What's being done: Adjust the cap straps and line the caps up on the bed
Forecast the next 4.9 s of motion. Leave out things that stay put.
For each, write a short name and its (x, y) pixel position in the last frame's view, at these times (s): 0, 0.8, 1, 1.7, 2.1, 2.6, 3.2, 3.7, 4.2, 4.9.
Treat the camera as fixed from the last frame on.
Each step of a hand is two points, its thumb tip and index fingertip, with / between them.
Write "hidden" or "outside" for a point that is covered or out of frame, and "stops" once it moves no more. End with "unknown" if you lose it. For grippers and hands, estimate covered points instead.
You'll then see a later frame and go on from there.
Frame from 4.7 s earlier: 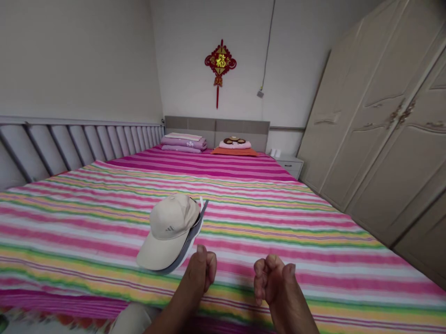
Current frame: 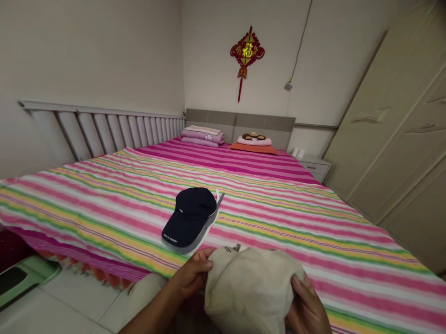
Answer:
beige baseball cap: (251, 289) (244, 291) (234, 290) (234, 297) (228, 297) (220, 303) (224, 305) stops
left hand: (212, 266)/(221, 254) (213, 254)/(216, 249) (211, 244)/(214, 241) (214, 246)/(219, 245) (216, 251)/(215, 251) (231, 256)/(223, 258) (240, 269)/(242, 249) (230, 251)/(234, 248) (226, 245)/(232, 244) (226, 245)/(231, 243)
right hand: (292, 274)/(288, 256) (289, 287)/(274, 261) (289, 292)/(263, 266) (281, 293)/(264, 266) (287, 294)/(267, 288) (263, 254)/(259, 269) (243, 251)/(246, 265) (252, 247)/(244, 263) (252, 252)/(254, 273) (247, 254)/(245, 270)

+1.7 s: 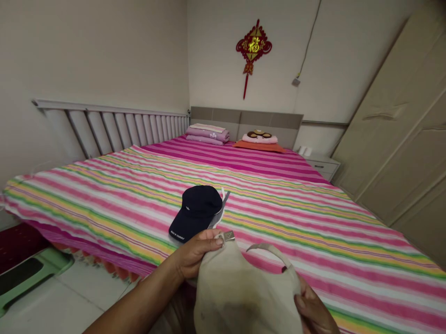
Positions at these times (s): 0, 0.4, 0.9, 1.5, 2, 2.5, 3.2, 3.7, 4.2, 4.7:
beige baseball cap: (244, 295) (238, 295) (231, 301) (235, 303) (235, 304) (235, 306) (235, 305) (235, 307) (235, 312) (237, 316)
left hand: (223, 244)/(228, 243) (225, 249)/(224, 249) (241, 254)/(232, 256) (250, 268)/(251, 248) (239, 250)/(243, 246) (235, 243)/(240, 243) (235, 243)/(239, 242) (235, 246)/(238, 243) (237, 249)/(238, 242) (240, 257)/(241, 245)
right hand: (292, 294)/(273, 266) (299, 295)/(278, 288) (274, 254)/(269, 268) (253, 250)/(256, 264) (262, 246)/(254, 262) (262, 251)/(264, 273) (257, 253)/(255, 268) (257, 253)/(254, 269) (253, 255)/(254, 275) (248, 256)/(256, 270)

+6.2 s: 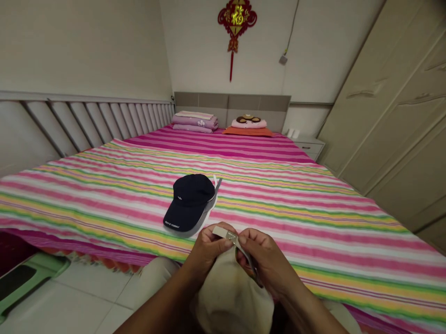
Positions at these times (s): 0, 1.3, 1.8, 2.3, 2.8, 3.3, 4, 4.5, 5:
beige baseball cap: (230, 293) (230, 295) (230, 296) (230, 297) (229, 300) (230, 303) (231, 294) (239, 286) (237, 283)
left hand: (233, 243)/(233, 234) (233, 253)/(236, 236) (227, 253)/(231, 238) (230, 254)/(233, 240) (230, 250)/(232, 241) (236, 249)/(236, 253) (226, 235)/(223, 241) (220, 231)/(223, 239) (217, 230)/(216, 232)
right hand: (239, 234)/(240, 245) (239, 238)/(244, 249) (238, 241)/(245, 250) (239, 244)/(246, 251) (238, 245)/(243, 252) (241, 246)/(248, 252) (246, 236)/(247, 253) (255, 233)/(255, 242) (259, 234)/(250, 236)

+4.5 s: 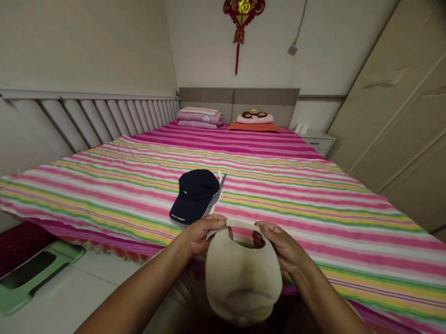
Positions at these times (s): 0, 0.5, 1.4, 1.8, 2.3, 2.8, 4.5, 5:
beige baseball cap: (243, 276) (241, 274) (242, 274) (243, 273) (251, 272) (254, 274) hidden (255, 254)
left hand: (225, 223)/(228, 232) (222, 223)/(221, 225) (219, 221)/(236, 212) (223, 223)/(238, 214) (218, 235)/(229, 239) (217, 250)/(239, 238) unknown
right hand: (260, 226)/(259, 235) (264, 228)/(254, 230) (268, 228)/(257, 213) (267, 228)/(258, 214) (275, 222)/(265, 209) (276, 220)/(268, 207) unknown

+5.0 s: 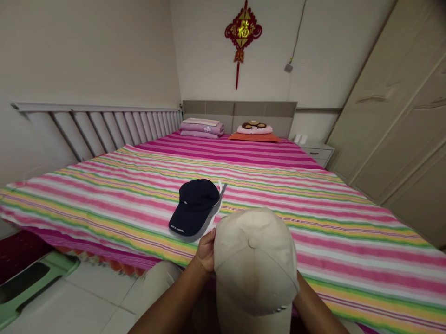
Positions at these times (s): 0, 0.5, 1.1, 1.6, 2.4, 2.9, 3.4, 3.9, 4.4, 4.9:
beige baseball cap: (255, 269) (246, 258) (255, 247) (257, 259) (309, 229) (324, 217) (325, 221) (326, 225) stops
left hand: (218, 231)/(226, 231) (217, 215)/(225, 212) (221, 225)/(222, 219) unknown

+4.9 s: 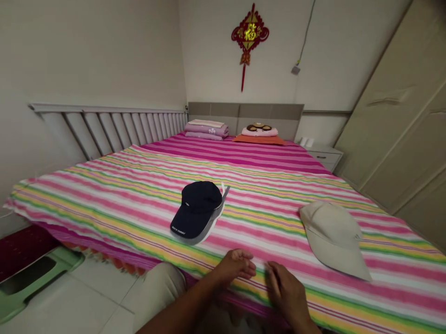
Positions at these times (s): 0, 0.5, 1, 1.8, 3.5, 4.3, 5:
navy baseball cap: (197, 208) (197, 208) (197, 207) (197, 202) (258, 282) (255, 286) (251, 284)
left hand: (252, 262)/(250, 257) (203, 242)/(203, 245) (178, 233)/(178, 237) (179, 217)/(177, 219) (219, 249)/(216, 249) (222, 251)/(227, 240) (219, 234)/(221, 233)
right hand: (269, 272)/(267, 264) (259, 276)/(255, 267) (260, 274)/(257, 266) (260, 275)/(257, 266) (294, 258)/(283, 257) (295, 277)/(288, 271) (291, 284)/(278, 268)

